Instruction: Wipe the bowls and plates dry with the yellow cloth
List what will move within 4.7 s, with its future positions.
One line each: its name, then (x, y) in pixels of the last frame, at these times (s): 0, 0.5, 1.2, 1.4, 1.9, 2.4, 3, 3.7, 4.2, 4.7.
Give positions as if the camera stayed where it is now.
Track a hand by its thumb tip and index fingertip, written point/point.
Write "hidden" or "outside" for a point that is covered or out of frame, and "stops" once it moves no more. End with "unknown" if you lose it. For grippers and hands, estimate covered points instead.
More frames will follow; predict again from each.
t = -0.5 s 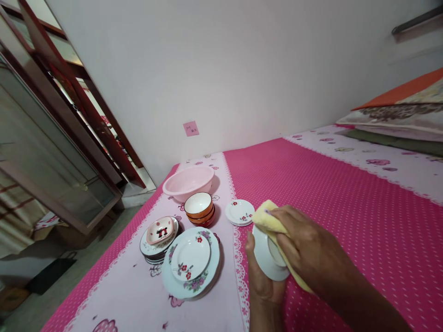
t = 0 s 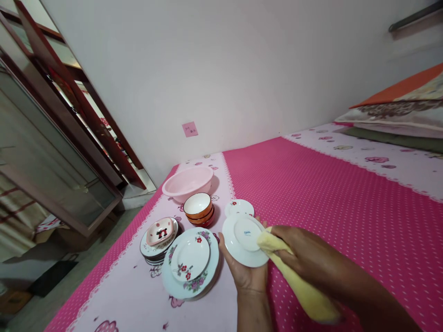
small white plate with red flowers: (246, 239) (246, 238) (245, 236) (245, 229) (247, 231) (258, 226) (270, 229) (254, 225) (246, 218) (240, 212)
yellow cloth: (294, 275) (269, 272) (276, 273) (290, 285) (292, 286) (297, 271) (313, 272) (285, 264) (271, 250) (269, 251)
right hand: (277, 249)/(271, 251) (258, 244)/(252, 244) (262, 259)/(257, 247) (263, 257)/(261, 253) (263, 252)/(260, 254) (273, 233)/(271, 235) (283, 230)/(282, 238) (269, 229)/(270, 232) (261, 220)/(260, 224) (258, 223)/(257, 214)

